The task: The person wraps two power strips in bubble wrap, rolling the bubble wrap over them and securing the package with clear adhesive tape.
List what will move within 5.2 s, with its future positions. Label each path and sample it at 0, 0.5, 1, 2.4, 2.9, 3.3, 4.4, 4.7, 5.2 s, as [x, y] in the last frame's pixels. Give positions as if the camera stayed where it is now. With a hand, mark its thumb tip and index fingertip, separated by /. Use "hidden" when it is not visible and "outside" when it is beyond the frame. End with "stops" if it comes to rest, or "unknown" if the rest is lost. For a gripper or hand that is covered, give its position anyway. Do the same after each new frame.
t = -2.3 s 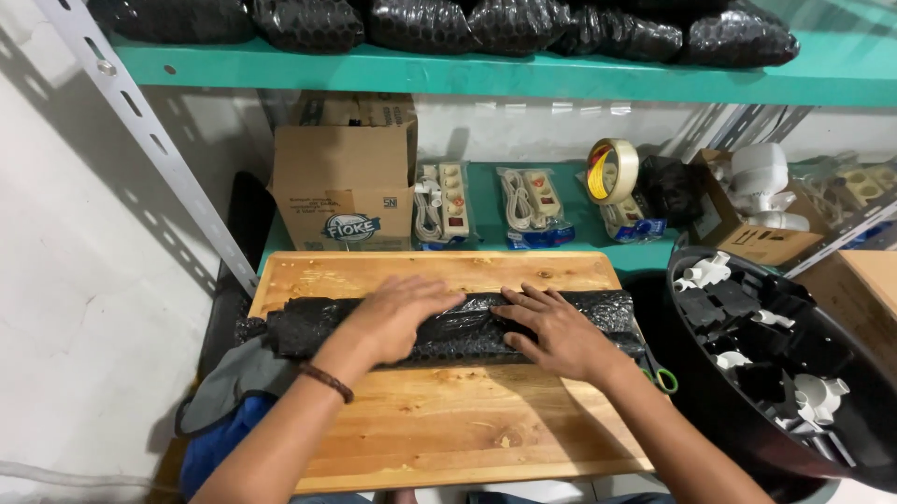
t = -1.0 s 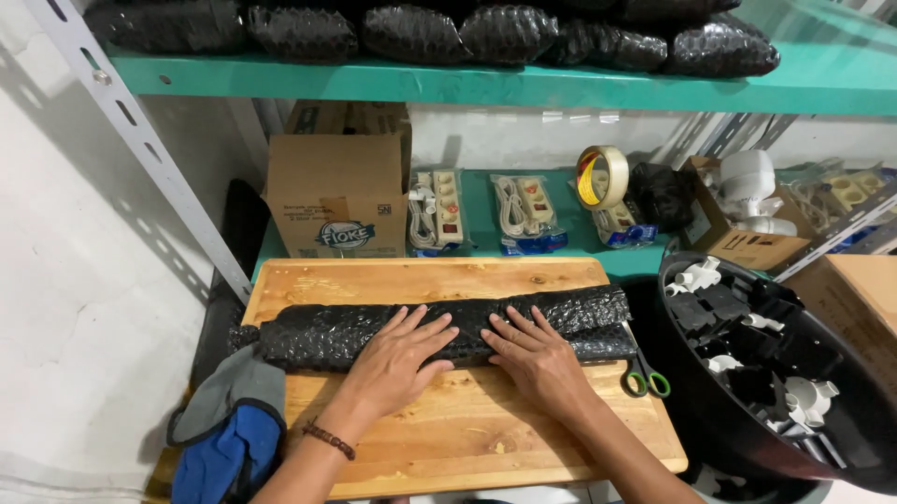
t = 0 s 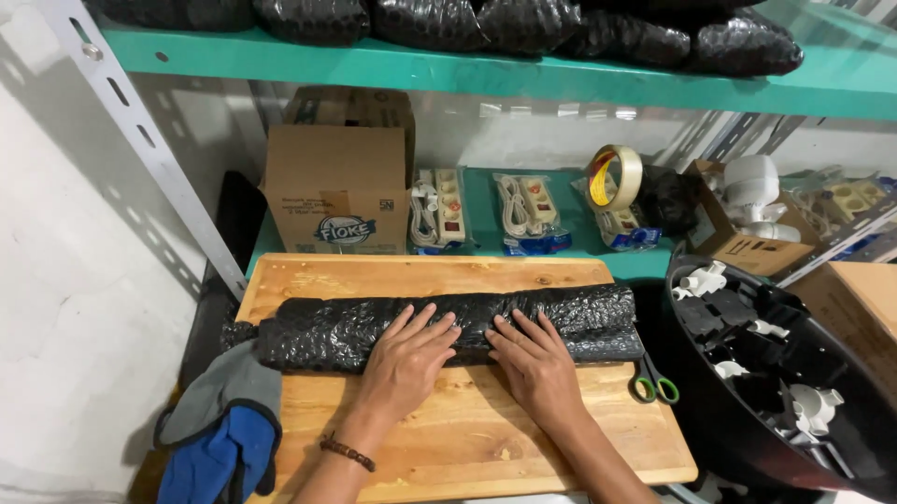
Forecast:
clear tape strip: hidden hidden [426, 145] [449, 224] [480, 337] [482, 335] [474, 342] [476, 327] hidden
right hand: [493, 355]/[486, 334] [495, 352]/[495, 336] [421, 154]/[423, 148] [446, 233]/[461, 263] [484, 331]/[499, 361] [483, 338]/[488, 355] [481, 366]/[475, 375] [479, 346]/[473, 326] [472, 353]/[461, 320]

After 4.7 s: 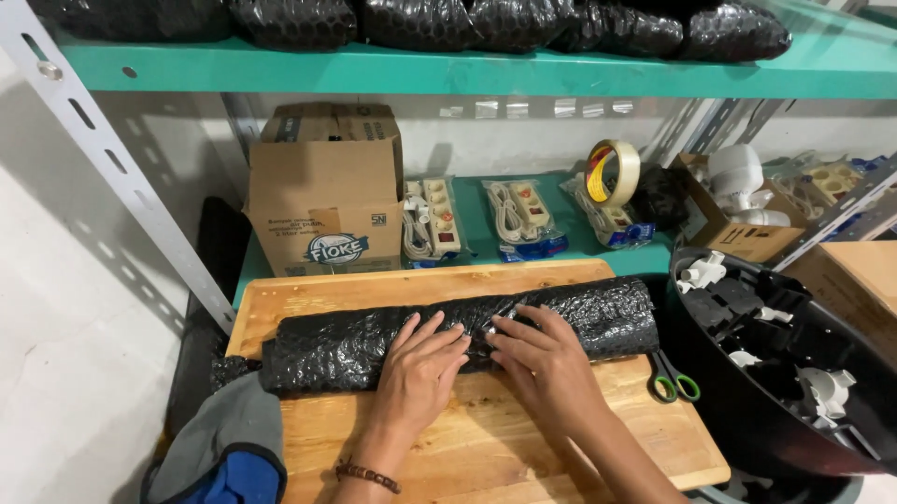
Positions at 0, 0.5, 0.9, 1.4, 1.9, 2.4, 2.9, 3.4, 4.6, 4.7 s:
left hand: [466, 361]/[469, 339] [465, 361]/[469, 340] [464, 361]/[468, 339] [460, 359]/[464, 339] [445, 353]/[454, 338] [443, 353]/[453, 337] [439, 353]/[446, 345] [552, 400]/[548, 345] [537, 396]/[550, 365] [536, 395]/[550, 366]
right hand: [495, 356]/[487, 335] [486, 364]/[473, 329] [485, 368]/[480, 313] [543, 350]/[555, 301] [529, 369]/[538, 314] [548, 300]/[537, 285] [549, 354]/[552, 335] [548, 374]/[550, 360] [592, 432]/[575, 405] [595, 433]/[579, 413]

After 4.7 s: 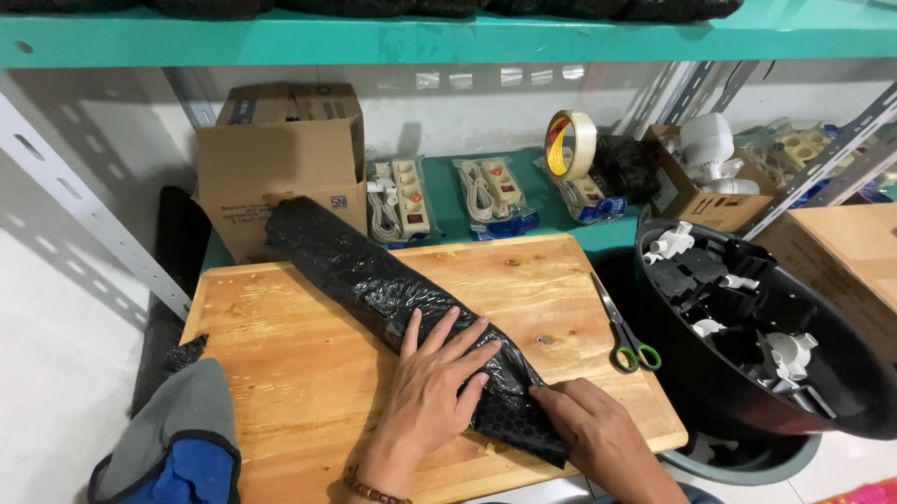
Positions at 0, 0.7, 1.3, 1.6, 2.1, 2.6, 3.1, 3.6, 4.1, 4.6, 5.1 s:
black bubble wrap package: [416, 322] [420, 326] [410, 306] [407, 301] [409, 302] [410, 303] [410, 313] [407, 313] [407, 309] stops
left hand: [486, 374]/[501, 344] [486, 374]/[502, 345] [494, 401]/[496, 379] [506, 398]/[484, 398] [502, 396]/[474, 394] [491, 413]/[472, 404] [458, 415]/[453, 412] [426, 374]/[409, 404] [422, 350]/[393, 393] [407, 347]/[379, 397] [401, 340]/[388, 388]
right hand: [549, 408]/[533, 390] [555, 458]/[529, 439] [539, 402]/[529, 404] [510, 378]/[500, 368] [527, 402]/[507, 365] [536, 390]/[523, 405] [502, 400]/[495, 416] [468, 349]/[482, 373] [466, 341]/[479, 368] [449, 333]/[479, 357] [444, 327]/[471, 352]

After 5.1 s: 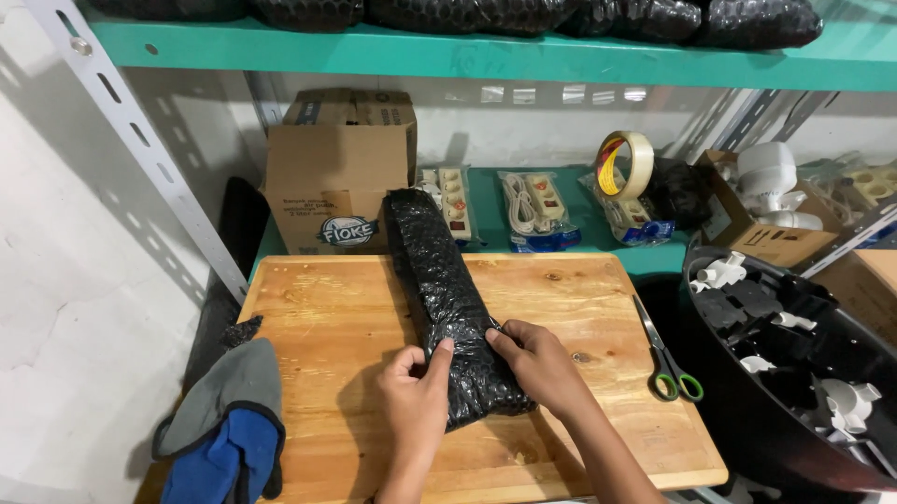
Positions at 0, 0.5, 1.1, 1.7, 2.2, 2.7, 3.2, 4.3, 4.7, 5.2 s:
black bubble wrap package: [450, 305] [452, 303] [453, 303] [492, 328] [513, 349] [509, 341] [513, 350] [509, 348] [515, 337] [519, 334]
left hand: [446, 340]/[430, 384] [439, 342]/[426, 368] [447, 347]/[438, 361] [477, 387]/[426, 344] [459, 389]/[443, 334] [458, 386]/[441, 331] [458, 391]/[453, 323] [456, 394]/[450, 315] [457, 382]/[451, 307] [456, 379]/[452, 307]
right hand: [488, 332]/[513, 359] [485, 329]/[510, 356] [485, 334]/[503, 350] [477, 374]/[498, 395] [463, 388]/[444, 335] [463, 381]/[452, 337] [463, 378]/[461, 331] [465, 161]/[460, 158] [456, 89]/[456, 101] [454, 86]/[458, 100]

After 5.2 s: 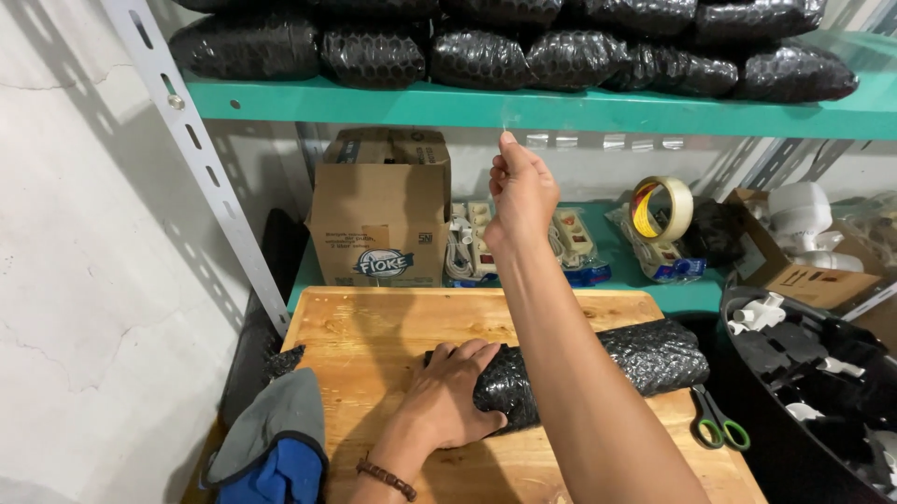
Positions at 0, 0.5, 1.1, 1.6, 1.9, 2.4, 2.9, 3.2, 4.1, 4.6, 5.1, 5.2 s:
black bubble wrap package: [563, 374] [563, 379] [564, 379] [557, 370] [553, 361] [553, 358] [552, 359] [551, 358] [552, 357] [553, 361] [553, 371] [558, 372]
clear tape strip: [506, 127] [498, 283] [525, 409] [521, 415] [527, 407] [521, 403] [519, 403] [519, 401] hidden hidden hidden hidden
left hand: [502, 418]/[495, 344] [503, 423]/[496, 344] [507, 421]/[500, 344] [509, 414]/[494, 342] [514, 411]/[487, 339] [512, 411]/[485, 338] [514, 411]/[486, 338] [517, 407]/[486, 338] [515, 408]/[487, 337] [518, 411]/[488, 339] [512, 417]/[493, 345] [511, 417]/[494, 346]
right hand: [505, 137]/[508, 149] [496, 296]/[505, 302] [531, 414]/[535, 428] [525, 421]/[530, 443] [533, 409]/[541, 439] [524, 400]/[544, 443] [521, 399]/[547, 442] [521, 398]/[544, 441] [531, 430]/[553, 425] [521, 423]/[528, 365] [539, 384]/[550, 325] [544, 366]/[554, 328]

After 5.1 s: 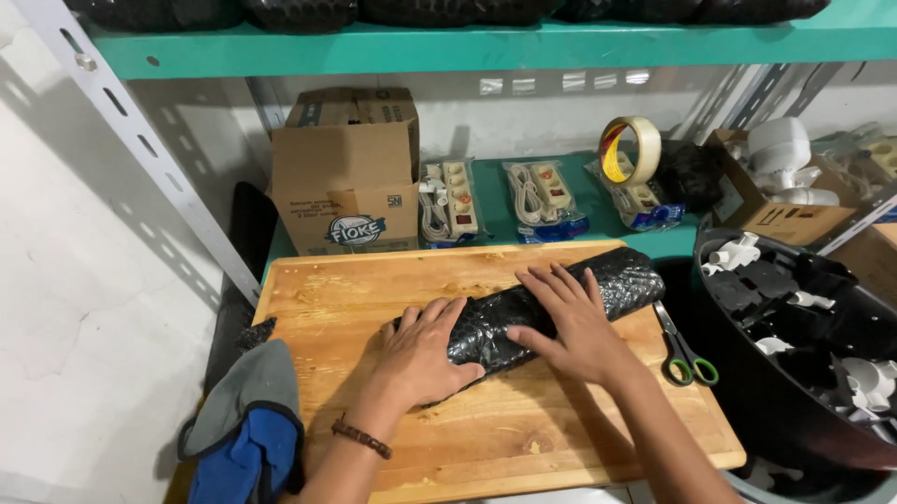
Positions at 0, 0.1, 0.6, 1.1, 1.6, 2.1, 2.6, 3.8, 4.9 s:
black bubble wrap package: [521, 322] [526, 322] [527, 317] [557, 354] [523, 407] [479, 409] [445, 408] [438, 368] [430, 390]
clear tape strip: [491, 85] [491, 85] [491, 85] [491, 85] [491, 85] [491, 85] [491, 85] [493, 76] [473, 329]
left hand: [479, 369]/[461, 301] [479, 368]/[463, 301] [485, 370]/[464, 304] [449, 366]/[473, 310] [451, 359]/[488, 319] [434, 362]/[486, 323] [461, 361]/[482, 331] [468, 362]/[477, 331] [470, 376]/[472, 337]
right hand: [507, 336]/[518, 277] [512, 317]/[524, 280] [493, 357]/[487, 314] [500, 385]/[506, 312] [519, 433]/[508, 352] [498, 379]/[492, 331] [470, 403]/[476, 353] [493, 81]/[490, 92] [486, 328]/[493, 335]

